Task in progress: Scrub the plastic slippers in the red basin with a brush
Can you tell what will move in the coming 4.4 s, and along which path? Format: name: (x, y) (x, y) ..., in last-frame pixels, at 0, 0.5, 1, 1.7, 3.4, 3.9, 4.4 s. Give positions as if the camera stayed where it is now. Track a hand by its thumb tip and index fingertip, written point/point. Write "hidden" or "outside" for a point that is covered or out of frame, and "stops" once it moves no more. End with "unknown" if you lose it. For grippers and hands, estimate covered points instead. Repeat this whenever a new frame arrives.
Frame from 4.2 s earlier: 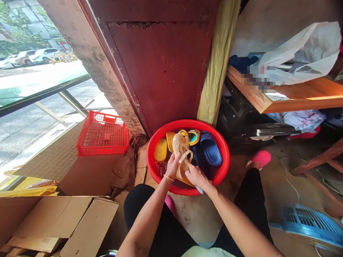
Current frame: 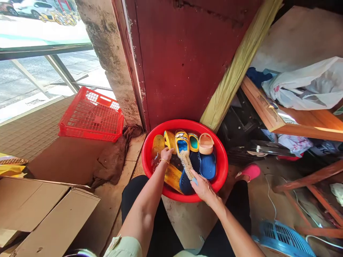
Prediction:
scrub brush with blue handle: (188, 167) (194, 166) (174, 173) (191, 164) hidden (200, 162) (183, 185)
yellow slipper with teal insole: (169, 141) (176, 148) (184, 161) (181, 164) (185, 155) (187, 158) hidden
left hand: (174, 149)/(172, 150) (167, 151)/(164, 153) (172, 159)/(174, 161) (175, 160)/(170, 153) (174, 156)/(177, 159) (178, 160)/(181, 163) unknown
right hand: (193, 182)/(191, 169) (195, 181)/(195, 167) (184, 187)/(179, 174) (192, 178)/(189, 165) unknown

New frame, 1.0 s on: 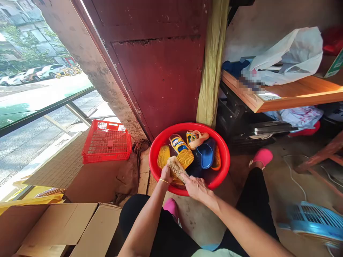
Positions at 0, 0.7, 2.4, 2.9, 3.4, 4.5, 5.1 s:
scrub brush with blue handle: (180, 171) (193, 160) hidden (199, 156) (187, 179) (195, 160) (199, 159)
left hand: (175, 159)/(178, 161) (177, 160)/(172, 155) (175, 156)/(179, 158) (180, 159)/(183, 161) unknown
right hand: (191, 182)/(184, 172) (196, 172)/(191, 162) unknown

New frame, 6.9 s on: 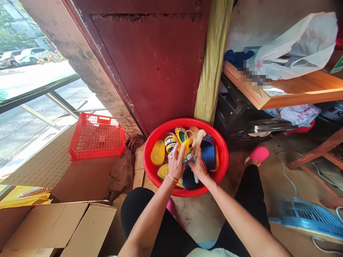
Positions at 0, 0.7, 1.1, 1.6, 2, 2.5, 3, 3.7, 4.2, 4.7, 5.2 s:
scrub brush with blue handle: (197, 148) (211, 123) (210, 136) (168, 164) (189, 163) (187, 158) (194, 156) (192, 156) (193, 160) (197, 159) (199, 177)
yellow slipper with teal insole: (186, 149) (205, 144) (205, 148) (204, 151) stops
yellow sandal with blue insole: (166, 172) (166, 172) (174, 176) (163, 158) (159, 155) (169, 157) (169, 161) (173, 160) (173, 161) (173, 162) (171, 165)
left hand: (184, 160)/(184, 147) (169, 162)/(166, 158) (171, 165)/(167, 160) (157, 151)/(152, 148) (150, 151)/(147, 150) (165, 153)/(166, 153) (165, 152)/(167, 154) (171, 166)/(169, 149) (168, 167)/(168, 150) (162, 165)/(165, 156) (162, 161)/(167, 153)
right hand: (188, 161)/(197, 147) (212, 140)/(212, 127) (211, 151)/(212, 137) (176, 178)/(171, 167) (189, 174)/(187, 164) (190, 169)/(187, 160) (193, 166)/(190, 159) (193, 168)/(189, 160) (196, 174)/(191, 165) (205, 169)/(201, 161) (201, 180)/(199, 184)

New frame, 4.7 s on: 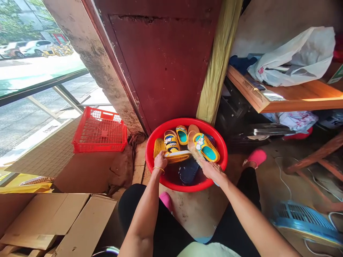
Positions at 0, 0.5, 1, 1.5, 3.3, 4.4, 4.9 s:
scrub brush with blue handle: (198, 157) (199, 173) (192, 173) (185, 168) (177, 165) (188, 164) (188, 147)
left hand: (164, 160)/(167, 153) (165, 157)/(170, 150) (168, 146)/(178, 146) (165, 147)/(177, 148) unknown
right hand: (205, 167)/(201, 159) (201, 177)/(199, 180) (193, 179)/(187, 171) (187, 175)/(181, 168) (185, 176)/(178, 168) (191, 176)/(187, 164) (182, 165)/(190, 147)

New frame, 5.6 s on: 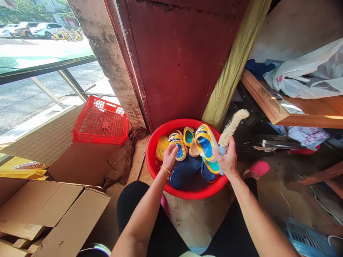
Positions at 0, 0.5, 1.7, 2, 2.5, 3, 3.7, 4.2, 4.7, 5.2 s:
scrub brush with blue handle: (230, 131) (222, 135) (186, 156) (188, 166) (185, 164) (187, 166) (204, 151) (198, 163) (190, 159) (180, 163)
yellow sandal with blue insole: (206, 143) (215, 142) (216, 146) stops
yellow sandal with blue insole: (177, 145) (177, 146) (179, 154) (181, 149) (180, 152) (182, 154) (178, 154) (179, 153) (180, 154) (180, 155)
left hand: (178, 147)/(177, 145) (178, 154)/(174, 153) (183, 165)/(180, 158) (181, 165)/(180, 159) (181, 168)/(180, 161) (180, 162)/(179, 159) (175, 157)/(175, 157) (184, 168)/(176, 150) unknown
right hand: (214, 149)/(229, 136) (223, 148)/(224, 136) (187, 162)/(185, 156) (191, 175)/(186, 169) (188, 171)/(183, 164) (192, 179)/(186, 171) (208, 162)/(205, 152) (201, 172)/(198, 163) (195, 174)/(191, 163) (189, 176)/(184, 165)

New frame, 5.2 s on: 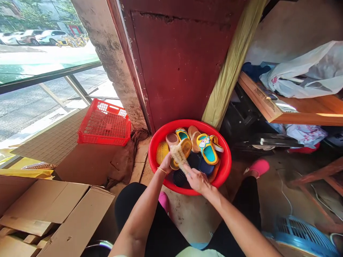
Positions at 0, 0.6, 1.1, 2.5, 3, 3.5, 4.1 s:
scrub brush with blue handle: (181, 161) (177, 166) (194, 144) (227, 137) (193, 149) (186, 150) (195, 158)
yellow sandal with blue insole: (182, 152) (180, 147) (187, 144) (210, 134) (210, 137) stops
plain yellow slipper: (162, 152) (162, 152) (162, 152) (166, 149) (168, 155) (178, 157) (178, 154)
left hand: (177, 151)/(181, 151) (172, 148)/(177, 150) (189, 150)/(184, 144) (176, 157)/(164, 149) (170, 157)/(167, 149) (177, 160)/(178, 150) (175, 150)/(176, 147)
right hand: (190, 173)/(186, 162) (186, 179)/(181, 167) (184, 164)/(197, 147) (217, 137)/(228, 136) (198, 161)/(199, 148) (190, 164)/(186, 154) (197, 176)/(194, 164)

